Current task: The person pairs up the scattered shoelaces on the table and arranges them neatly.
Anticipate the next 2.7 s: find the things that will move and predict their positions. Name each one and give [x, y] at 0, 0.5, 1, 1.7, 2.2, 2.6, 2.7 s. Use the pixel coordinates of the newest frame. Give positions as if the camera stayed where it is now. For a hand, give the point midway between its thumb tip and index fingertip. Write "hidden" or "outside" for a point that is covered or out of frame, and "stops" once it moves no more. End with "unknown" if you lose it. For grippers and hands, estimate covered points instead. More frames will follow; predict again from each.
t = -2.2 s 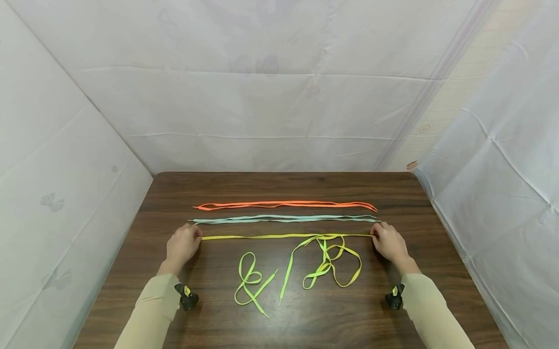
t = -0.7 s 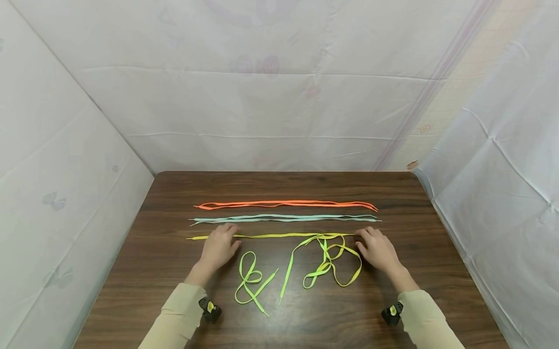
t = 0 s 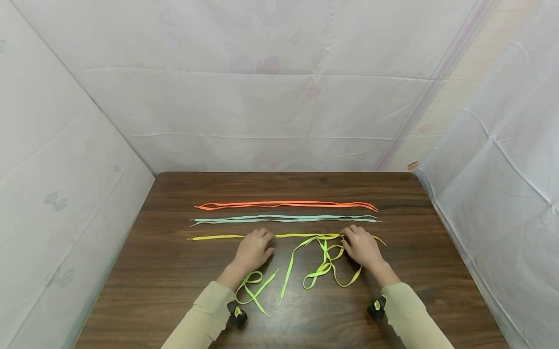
yellow shoelace: [335, 259] [335, 259] [336, 260] [346, 286] [349, 289] [352, 279] [352, 276]
left hand: [267, 245] [293, 252] [310, 260] [320, 263] [317, 267] stops
right hand: [335, 238] [333, 240] [336, 235] [344, 233] [348, 235] [354, 234] [356, 234]

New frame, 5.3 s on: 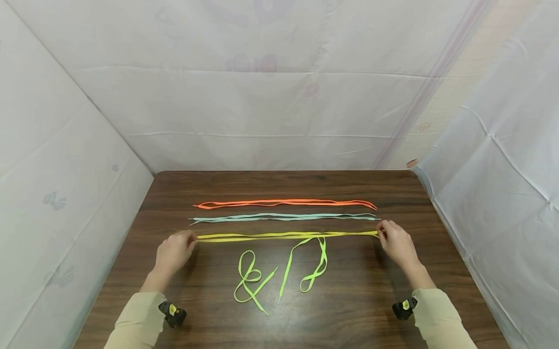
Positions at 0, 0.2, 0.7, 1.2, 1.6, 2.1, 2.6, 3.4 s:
left hand: [186, 242] [182, 240] [179, 234] [181, 231] [182, 232] [184, 233] [184, 233] [195, 233]
right hand: [374, 232] [374, 231] [374, 230] [369, 227] [368, 228] [368, 229] [368, 230] [360, 228]

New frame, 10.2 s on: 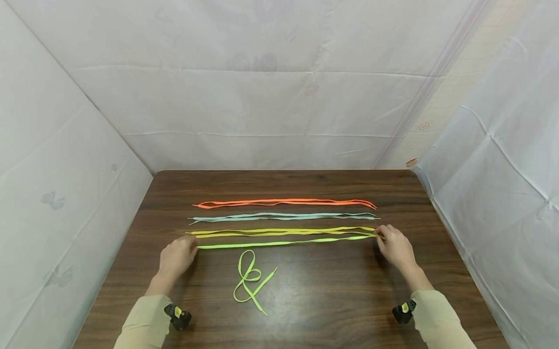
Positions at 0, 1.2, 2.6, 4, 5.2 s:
neon green shoelace: [286, 243] [282, 247] [278, 247] stops
left hand: [188, 249] [182, 253] [213, 257] [250, 298] [254, 312]
right hand: [371, 237] [370, 244] [327, 249] [271, 271] [265, 281]

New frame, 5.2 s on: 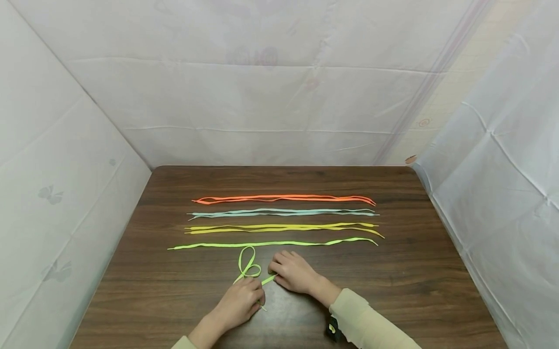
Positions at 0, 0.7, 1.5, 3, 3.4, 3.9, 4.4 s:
neon green shoelace: [248, 269] [247, 269] [256, 264] [271, 251] [274, 250] stops
left hand: [254, 306] [256, 298] [232, 281] [177, 252] [171, 252] stops
right hand: [264, 276] [267, 273] [292, 257] [353, 248] [362, 244] [364, 243] [366, 239]

